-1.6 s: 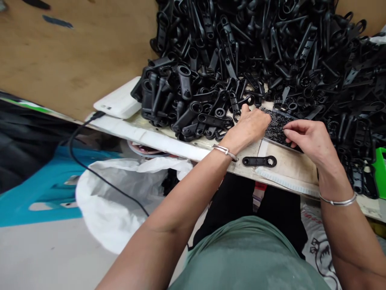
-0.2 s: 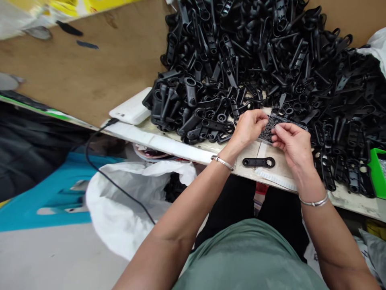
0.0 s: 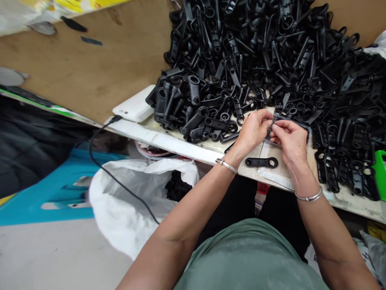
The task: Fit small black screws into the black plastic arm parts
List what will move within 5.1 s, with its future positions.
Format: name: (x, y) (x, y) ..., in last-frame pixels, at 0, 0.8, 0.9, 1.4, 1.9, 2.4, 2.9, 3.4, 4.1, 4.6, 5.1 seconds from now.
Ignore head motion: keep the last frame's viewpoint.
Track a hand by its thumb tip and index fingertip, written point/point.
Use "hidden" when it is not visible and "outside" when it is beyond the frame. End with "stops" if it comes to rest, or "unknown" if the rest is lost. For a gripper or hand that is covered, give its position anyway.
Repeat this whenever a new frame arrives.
small black screw: (273, 122) (274, 126) (275, 128) (276, 143) (277, 148) (279, 149) (280, 151) (278, 153) (277, 158) (283, 165) (273, 164)
left hand: (267, 123)/(273, 122) (272, 129)/(276, 120) (272, 131)/(277, 122) (278, 144)/(273, 136) (278, 150)/(274, 141) (279, 152)/(276, 144) (275, 155)/(279, 149) (274, 157)/(279, 152) (272, 156)/(278, 156) (257, 168)/(262, 169) (259, 169)/(262, 170)
right hand: (271, 125)/(274, 124) (274, 129)/(278, 126) (274, 129)/(278, 126) (278, 145)/(279, 141) (279, 151)/(280, 146) (282, 152)/(281, 150) (278, 154)/(278, 154) (276, 156)/(278, 158) (275, 156)/(276, 158) (285, 165)/(284, 167) (276, 167)/(274, 168)

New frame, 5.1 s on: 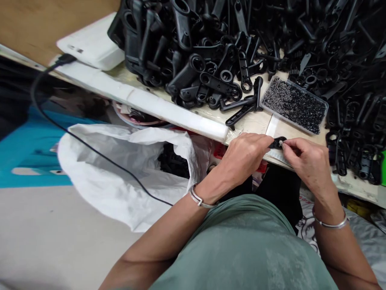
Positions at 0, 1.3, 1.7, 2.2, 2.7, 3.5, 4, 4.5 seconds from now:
black plastic arm part: (274, 143) (273, 142) (272, 139) (282, 128) (265, 132) (268, 140) (267, 141) (257, 134)
left hand: (266, 146)/(269, 148) (268, 147)/(272, 150) (269, 145)/(271, 146) (275, 141)/(278, 144) (260, 137)/(266, 136) (270, 145)/(275, 138) (270, 146)/(274, 141) (255, 139)/(262, 134)
right hand: (286, 145)/(281, 147) (282, 146)/(280, 153) (285, 143)/(284, 151) (303, 150)/(299, 151) (287, 136)/(286, 134) (280, 137)/(277, 129) (279, 138)/(276, 130) (287, 143)/(283, 142)

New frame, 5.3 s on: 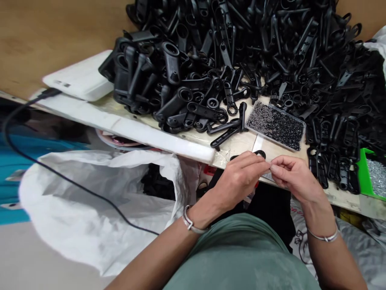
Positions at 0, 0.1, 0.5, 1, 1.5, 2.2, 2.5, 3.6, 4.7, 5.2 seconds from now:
small black screw: hidden hidden hidden (276, 147) (262, 160) (268, 162) (270, 165) (263, 165) (262, 163) (266, 159)
left hand: (267, 169)/(273, 170) (266, 167)/(273, 168) (256, 160)/(262, 159) (262, 159)/(256, 151) (261, 164)/(258, 155) (261, 164)/(259, 157) (263, 165)/(259, 158) (263, 168)/(261, 161) (252, 170)/(260, 162) (247, 165)/(253, 162)
right hand: (269, 168)/(269, 172) (274, 164)/(271, 167) (286, 133)/(282, 134) (275, 149)/(280, 146) (264, 163)/(265, 155) (269, 165)/(269, 158) (269, 167)/(269, 164) (263, 168)/(267, 164) (266, 165)/(265, 163) (268, 161)/(266, 163)

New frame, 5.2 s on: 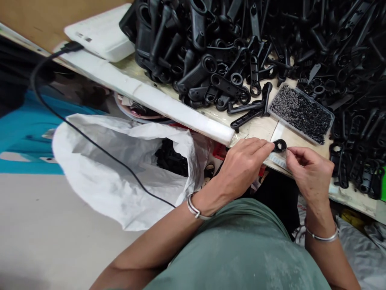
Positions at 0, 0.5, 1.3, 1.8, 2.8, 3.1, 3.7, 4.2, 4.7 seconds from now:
black plastic arm part: (275, 146) (276, 147) (275, 147) (269, 150) (284, 159) (341, 168) (349, 166) (350, 157) hidden
black plastic arm part: (246, 118) (246, 118) (246, 118) (246, 118) (246, 118) (246, 118) (257, 116) (274, 145) (274, 146)
left hand: (267, 151)/(274, 149) (267, 154)/(275, 150) (266, 153)/(274, 150) (264, 152)/(271, 149) (282, 168)/(285, 160) (258, 141)/(266, 131) (243, 125)/(251, 126) (267, 156)/(274, 156) (262, 152)/(269, 152)
right hand: (289, 151)/(285, 152) (280, 152)/(279, 152) (283, 152)/(281, 157) (280, 152)/(274, 156) (289, 155)/(291, 143) (346, 166)/(348, 147) (363, 164)/(367, 149) (303, 151)/(299, 143) (297, 140)/(290, 139)

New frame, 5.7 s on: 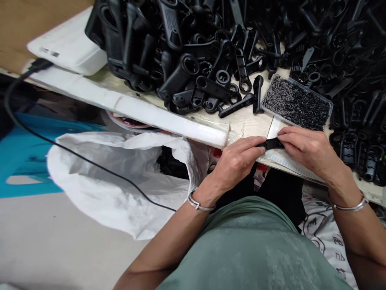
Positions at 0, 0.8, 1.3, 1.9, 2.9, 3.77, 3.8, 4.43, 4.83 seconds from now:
left hand: (257, 151)/(264, 152) (259, 150)/(264, 152) (260, 149)/(264, 152) (260, 150)/(265, 152) (272, 108)/(273, 118) (283, 98)/(292, 95) (284, 98)/(292, 93) (286, 103)/(290, 100) (279, 95)/(282, 103)
right hand: (283, 140)/(275, 143) (286, 145)/(279, 147) (285, 146)/(281, 153) (285, 146)/(280, 150) (302, 111)/(297, 115) (309, 117)/(313, 109) (309, 116)/(311, 108) (317, 116)/(319, 114) (323, 126)/(325, 124)

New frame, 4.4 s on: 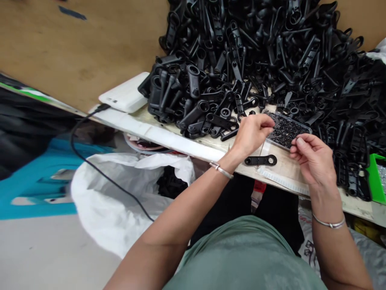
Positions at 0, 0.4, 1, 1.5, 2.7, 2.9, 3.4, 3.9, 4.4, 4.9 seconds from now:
small black screw: hidden hidden hidden (293, 140) (282, 146) (281, 147) (281, 148) (277, 162) (271, 163) hidden
left hand: (271, 130)/(274, 128) (267, 124)/(270, 129) (272, 128)/(276, 128) (274, 127)/(276, 123) (287, 149)/(278, 145) (284, 149)/(278, 146) (278, 152)/(282, 153) (257, 169)/(265, 166) stops
right hand: (293, 140)/(296, 137) (300, 147)/(302, 145) (296, 147)/(297, 143) (292, 142)/(294, 139) (280, 148)/(284, 145) (281, 150)/(283, 148) (281, 151)/(279, 151) (279, 164)/(277, 166) (273, 165)/(271, 165) (273, 164)/(270, 165)

